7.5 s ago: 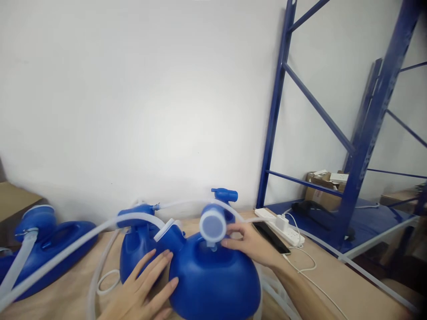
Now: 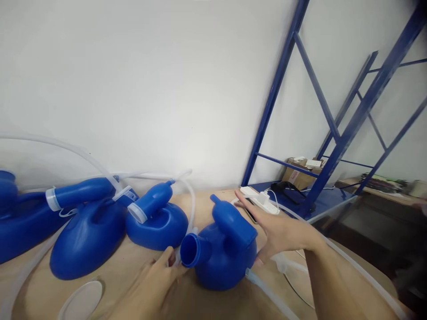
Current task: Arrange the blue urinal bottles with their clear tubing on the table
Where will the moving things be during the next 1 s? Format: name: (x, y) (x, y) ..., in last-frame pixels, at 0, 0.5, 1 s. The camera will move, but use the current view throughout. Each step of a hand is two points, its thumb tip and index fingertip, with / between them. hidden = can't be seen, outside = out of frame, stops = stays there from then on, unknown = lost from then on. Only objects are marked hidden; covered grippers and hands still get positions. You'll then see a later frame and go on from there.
blue urinal bottle: (222, 259) (210, 265) (198, 271)
blue funnel cup: (234, 222) (225, 232) (217, 241)
left hand: (169, 277)/(186, 265) (157, 252)/(166, 249) unknown

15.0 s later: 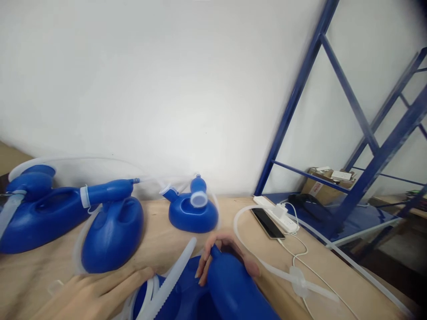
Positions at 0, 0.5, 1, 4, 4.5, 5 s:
blue funnel cup: (235, 286) (216, 211) (187, 241) (179, 237) (181, 245) (184, 251)
white plastic rim ring: hidden hidden (130, 261) (152, 239) (157, 246) (161, 254)
translucent round lid: hidden hidden hidden (90, 319) (96, 292) (106, 252)
right hand: (256, 271)/(204, 258) (236, 205)/(233, 198) (192, 257)/(218, 227) (191, 233)/(190, 212) (203, 224)/(192, 220) (206, 224)/(195, 230)

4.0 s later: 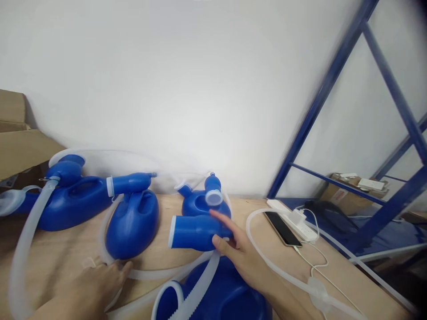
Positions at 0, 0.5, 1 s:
blue funnel cup: (198, 233) (199, 241) (202, 248)
white plastic rim ring: (172, 232) (177, 240) (179, 247)
translucent round lid: (112, 298) (121, 275) (134, 241)
right hand: (212, 231)/(207, 209) (223, 223)/(208, 218) (225, 223)/(211, 228)

